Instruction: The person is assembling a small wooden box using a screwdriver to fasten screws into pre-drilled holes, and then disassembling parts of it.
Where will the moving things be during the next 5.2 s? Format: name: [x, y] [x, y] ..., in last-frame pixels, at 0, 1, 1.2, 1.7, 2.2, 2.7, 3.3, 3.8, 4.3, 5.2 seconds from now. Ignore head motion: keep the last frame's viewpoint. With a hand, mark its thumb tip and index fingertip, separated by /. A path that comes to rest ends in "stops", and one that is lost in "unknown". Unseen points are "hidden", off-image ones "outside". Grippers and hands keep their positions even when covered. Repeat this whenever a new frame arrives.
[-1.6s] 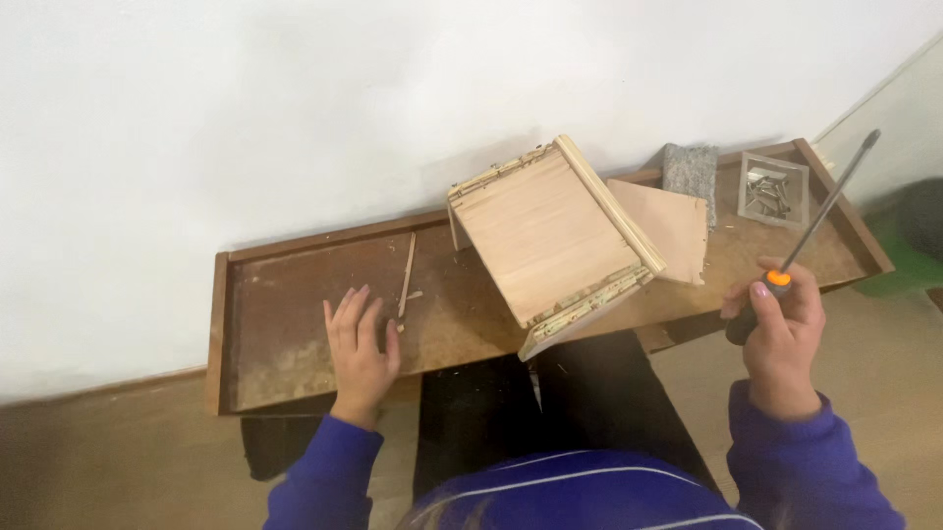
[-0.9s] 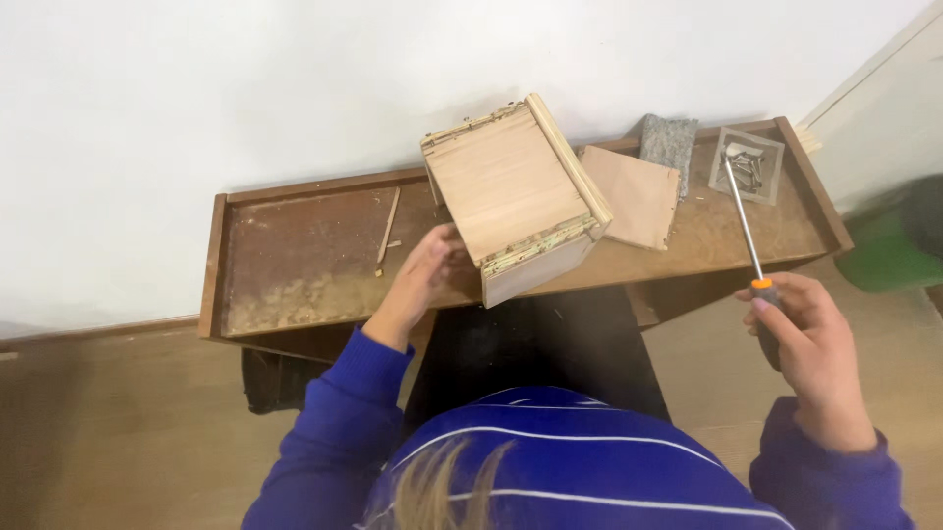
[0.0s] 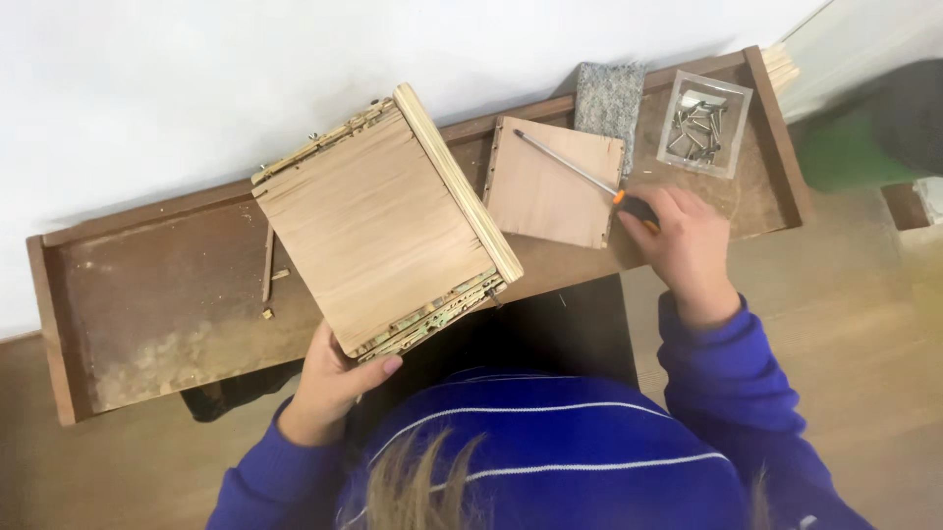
small wooden box: [383, 228] [339, 234] [336, 238] [338, 248] [343, 240] [345, 237] [343, 237] [343, 246] [354, 244] [357, 245]
small metal screw: hidden hidden hidden hidden [440, 325] [435, 306] [442, 331] stops
left hand: [401, 364]/[372, 286] [290, 345]/[286, 285] [296, 336]/[255, 264] [302, 346]/[282, 307] [286, 328]/[265, 312] [300, 326]/[287, 313] [287, 323]/[275, 315] [284, 334]/[272, 316] [288, 329]/[280, 314] [288, 326]/[284, 311]
right hand: [621, 214]/[634, 192] [694, 169]/[703, 162] [695, 136]/[686, 129] [676, 133]/[675, 132] [454, 296]/[448, 299] [442, 290]/[450, 278] [475, 292]/[469, 281] [707, 133]/[724, 146] [702, 117]/[721, 130] [449, 219]/[449, 211]

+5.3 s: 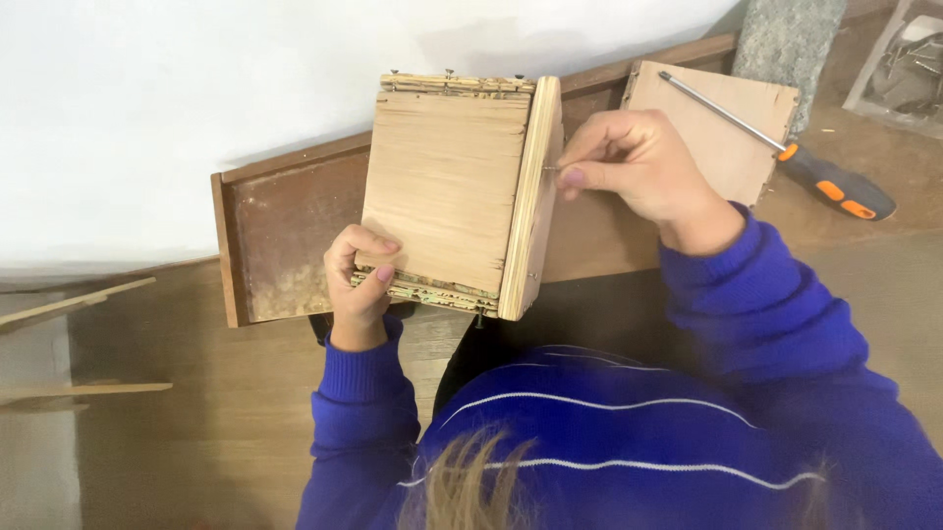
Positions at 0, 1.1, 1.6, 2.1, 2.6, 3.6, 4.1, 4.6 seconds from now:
gray and orange screwdriver: [779, 147] [779, 147] [779, 147] [779, 147] [779, 147] [756, 313] [764, 323] [734, 306]
small metal screw: [553, 168] [572, 176] [571, 143] stops
left hand: [389, 264]/[384, 253] [398, 262]/[401, 249] [402, 262]/[403, 248] [409, 263]/[407, 249] [410, 260]/[409, 253] stops
right hand: [557, 175]/[561, 169] [575, 179]/[572, 162] [576, 138]/[580, 129] [567, 132]/[575, 139] [730, 152]/[768, 123] [823, 354]/[841, 331] [831, 363]/[862, 337] [801, 335]/[805, 310]

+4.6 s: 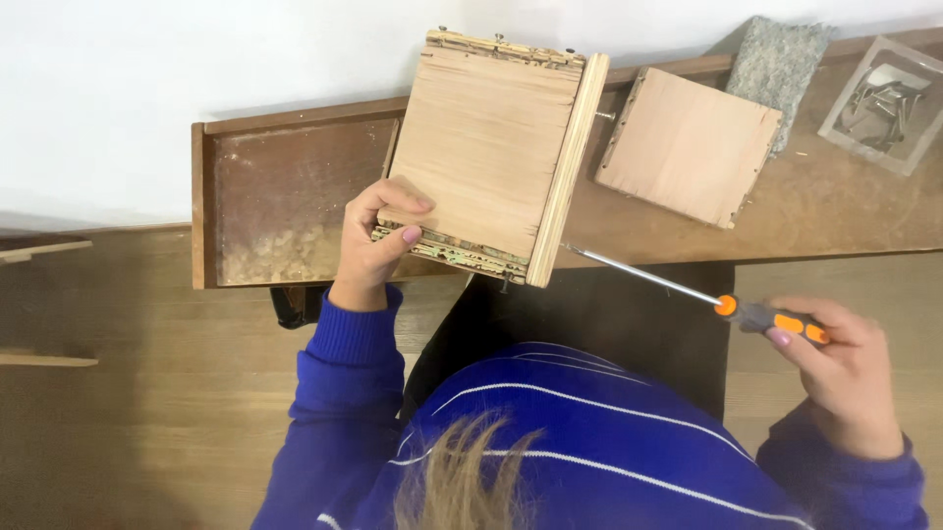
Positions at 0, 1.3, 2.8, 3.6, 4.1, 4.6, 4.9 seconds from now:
gray and orange screwdriver: [712, 300] [721, 297] [725, 306] [699, 308] [757, 217] [753, 205] [747, 201]
left hand: [423, 227]/[423, 213] [424, 223]/[423, 213] [426, 223]/[425, 211] [422, 220]/[423, 209] [441, 145]/[440, 102] stops
right hand: [768, 330]/[773, 309] [837, 323]/[808, 307] [788, 351]/[811, 331] [772, 333]/[748, 314] [795, 263]/[813, 245] [788, 251]/[812, 227] [780, 248]/[805, 224]

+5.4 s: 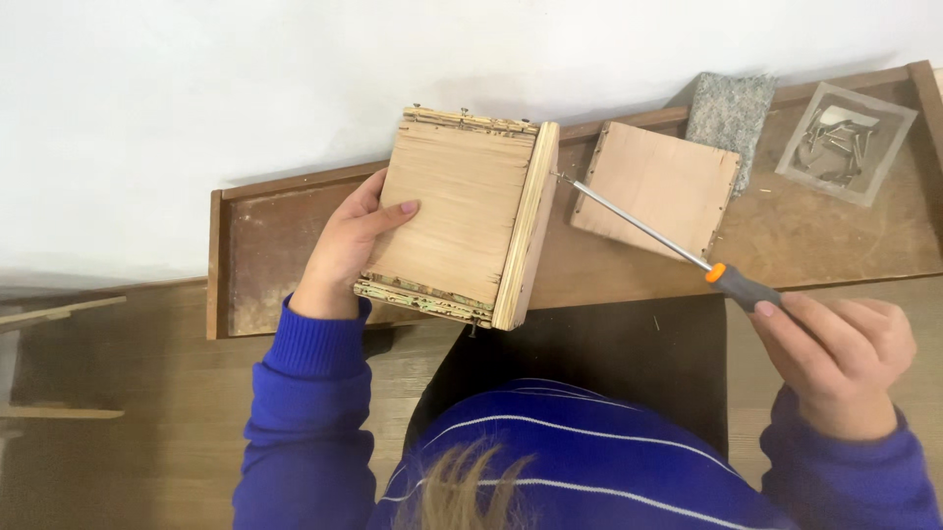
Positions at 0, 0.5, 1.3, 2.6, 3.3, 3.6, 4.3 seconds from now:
gray and orange screwdriver: [703, 265] [711, 227] [693, 233] [681, 228] [682, 224] [679, 214] [675, 215]
left hand: [413, 204]/[420, 169] [411, 205]/[419, 169] [414, 206]/[416, 163] [409, 207]/[404, 141] [411, 209]/[404, 139] [410, 210]/[407, 140] [425, 201]/[408, 129]
right hand: [764, 299]/[766, 310] [815, 260]/[849, 230] [803, 266]/[807, 233] [816, 241]/[797, 213] [820, 231]/[819, 260] [793, 244]/[818, 197] [794, 238]/[805, 198]

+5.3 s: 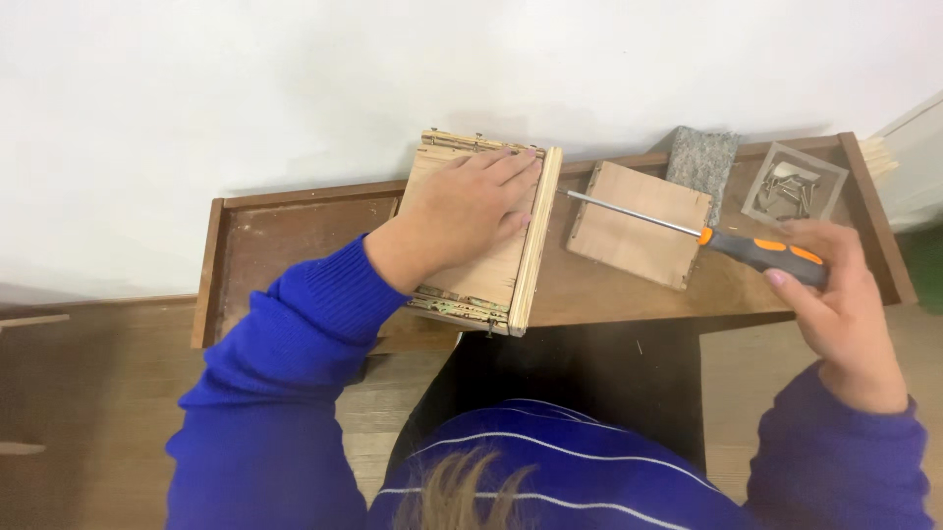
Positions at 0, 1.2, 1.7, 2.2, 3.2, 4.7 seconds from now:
gray and orange screwdriver: [694, 233] [684, 249] [660, 216] [668, 223] stops
small metal screw: hidden hidden hidden hidden [634, 242] [552, 262]
left hand: [525, 215]/[538, 164] [530, 217]/[543, 166] [528, 231]/[544, 170] [512, 328]/[517, 245] [490, 298]/[489, 268] [489, 288]/[495, 276]
right hand: [775, 273]/[793, 230] [745, 264]/[732, 274] [687, 267]/[715, 239] [797, 219]/[781, 208] [631, 242]/[650, 226] [553, 251]/[565, 254]

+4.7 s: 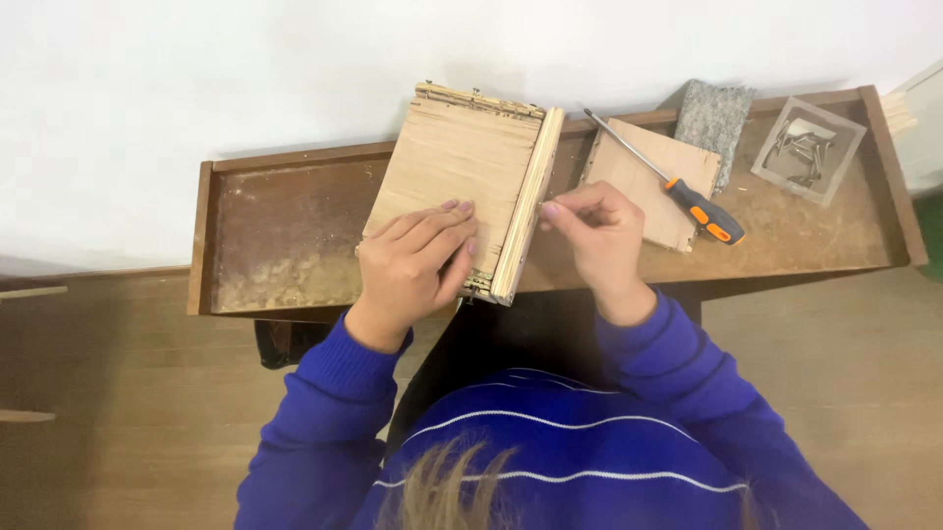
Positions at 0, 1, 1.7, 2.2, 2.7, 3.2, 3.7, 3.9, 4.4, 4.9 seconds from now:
gray and orange screwdriver: [663, 178] [663, 178] [663, 178] [674, 167] [745, 266] [729, 276] [694, 280] [690, 277] [684, 283] [697, 275]
right hand: [544, 203]/[556, 206] [541, 210]/[551, 201] [643, 205]/[669, 182] [692, 206]/[705, 177] [757, 293]/[779, 277] [748, 293]/[774, 287] [714, 293]/[738, 289] [708, 289]/[733, 286] [693, 295]/[726, 295] [741, 283]/[758, 301]

